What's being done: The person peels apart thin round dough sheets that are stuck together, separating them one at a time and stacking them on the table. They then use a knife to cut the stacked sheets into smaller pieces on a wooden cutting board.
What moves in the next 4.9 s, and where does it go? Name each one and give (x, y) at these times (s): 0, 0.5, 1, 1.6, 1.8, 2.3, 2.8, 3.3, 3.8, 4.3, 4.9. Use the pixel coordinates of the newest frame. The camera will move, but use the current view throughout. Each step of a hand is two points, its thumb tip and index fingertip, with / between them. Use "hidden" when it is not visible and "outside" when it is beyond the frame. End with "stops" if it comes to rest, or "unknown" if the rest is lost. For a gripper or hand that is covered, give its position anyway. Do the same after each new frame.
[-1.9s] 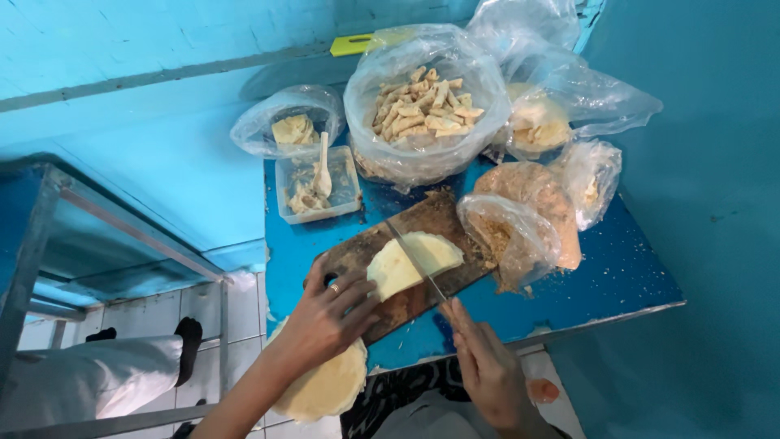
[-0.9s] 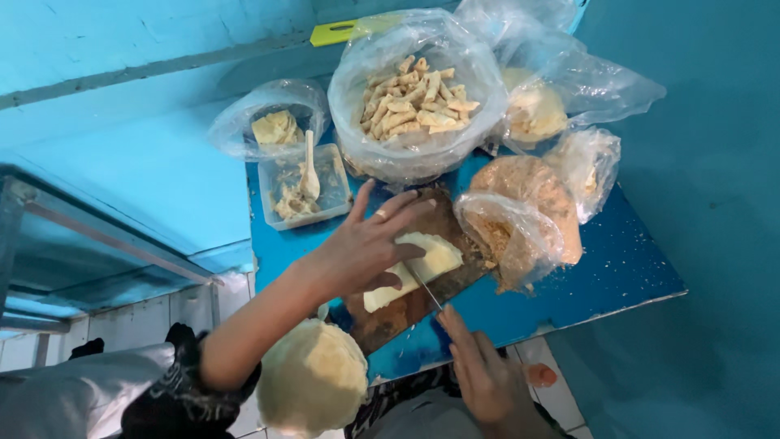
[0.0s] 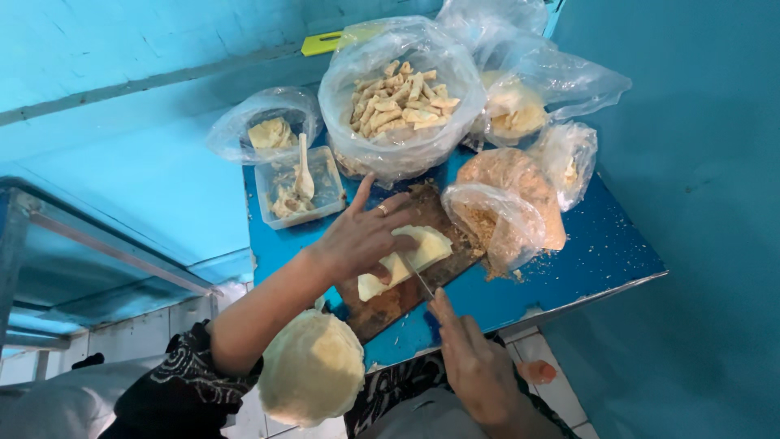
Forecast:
knife with wooden handle: (427, 290) (424, 292) (426, 289) (413, 272) (425, 285) (425, 283) (433, 290) (688, 292) (592, 237) (576, 233) (575, 238)
left hand: (382, 278)/(413, 248) (383, 281)/(412, 244) (376, 285)/(402, 253) (376, 285)/(389, 252) (373, 282)/(388, 252) (377, 275)/(399, 241) (377, 275)/(403, 237) (375, 274)/(400, 232) (376, 263)/(359, 230) (388, 268)/(374, 242) (405, 250)/(409, 217)
right hand: (443, 335)/(443, 290) (443, 340)/(439, 296) (438, 341)/(439, 296) (431, 322)/(425, 281) (447, 329)/(435, 289) (446, 324)/(433, 284) (466, 339)/(451, 297) (685, 350)/(711, 309) (566, 268)/(584, 237) (533, 261)/(563, 243) (537, 257)/(565, 254)

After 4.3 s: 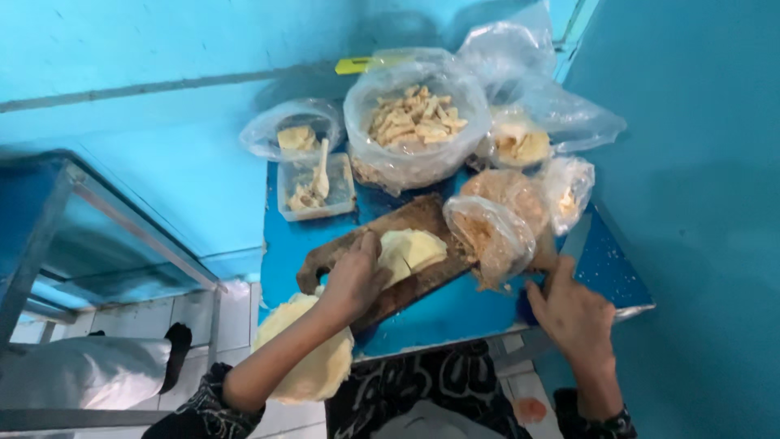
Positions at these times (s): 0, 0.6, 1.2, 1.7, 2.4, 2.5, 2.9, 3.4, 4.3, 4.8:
knife with wooden handle: (568, 259) (572, 263) (570, 263) (569, 270) (569, 275) (569, 273) (570, 277) (562, 270) stops
folded stack of dough sheets: (406, 254) (411, 254) (414, 247) (431, 257) (304, 133) (313, 128) (323, 134) stops
stack of round dough sheets: (303, 350) (303, 350) (303, 350) (303, 350) (303, 350) (303, 350) (303, 350) (303, 351) (431, 269) (467, 287)
wooden cutting board: (388, 263) (388, 263) (388, 263) (388, 263) (388, 263) (388, 263) (388, 263) (388, 263) (381, 254) (365, 257)
left hand: (388, 275)/(377, 248) (405, 258)/(413, 228) (396, 260)/(389, 242) (424, 274)/(414, 238) (310, 106)/(305, 125) (318, 98)/(318, 112) (333, 132)/(313, 126) (309, 345)/(285, 307) (343, 317)/(337, 288) (321, 320)/(318, 292)
right hand: (527, 284)/(558, 270) (532, 281)/(559, 282) (541, 290)/(566, 276) (544, 281)/(563, 268) (546, 292)/(561, 277) (547, 293)/(561, 279) (554, 300)/(586, 271) (529, 287)/(546, 264) (444, 269)/(467, 225) (477, 274)/(490, 232)

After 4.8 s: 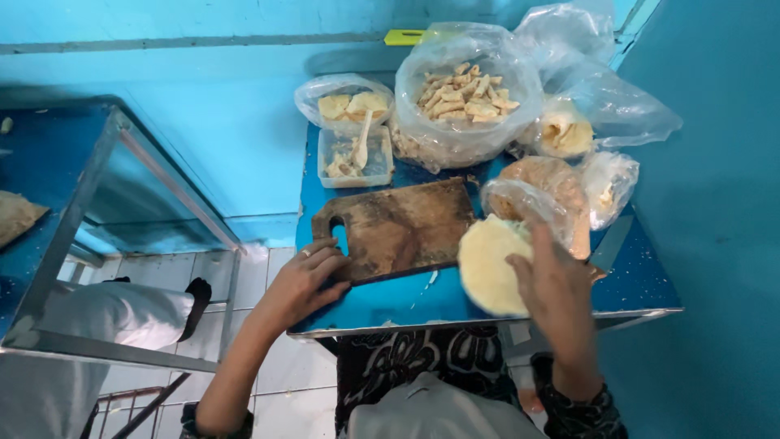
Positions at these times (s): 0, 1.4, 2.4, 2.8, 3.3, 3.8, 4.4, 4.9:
stack of round dough sheets: (502, 266) (395, 253) (416, 252) (413, 269) (384, 291) (336, 280) stops
thin peeled dough sheet: hidden hidden hidden (434, 275) (451, 281) (502, 218) (392, 267) (426, 256)
left hand: (346, 287)/(346, 260) (332, 254)/(385, 235) (429, 296)/(416, 265) (405, 277)/(410, 259) (364, 278)/(355, 246) (312, 276)/(294, 245) (352, 252)/(378, 224) (389, 277)/(396, 272)
right hand: (507, 258)/(525, 217) (415, 298)/(415, 262) (428, 275)/(421, 277) (456, 241)/(441, 247) (471, 251)/(465, 244) (508, 207)/(507, 201) (443, 248)/(446, 222) (443, 232)/(451, 196)

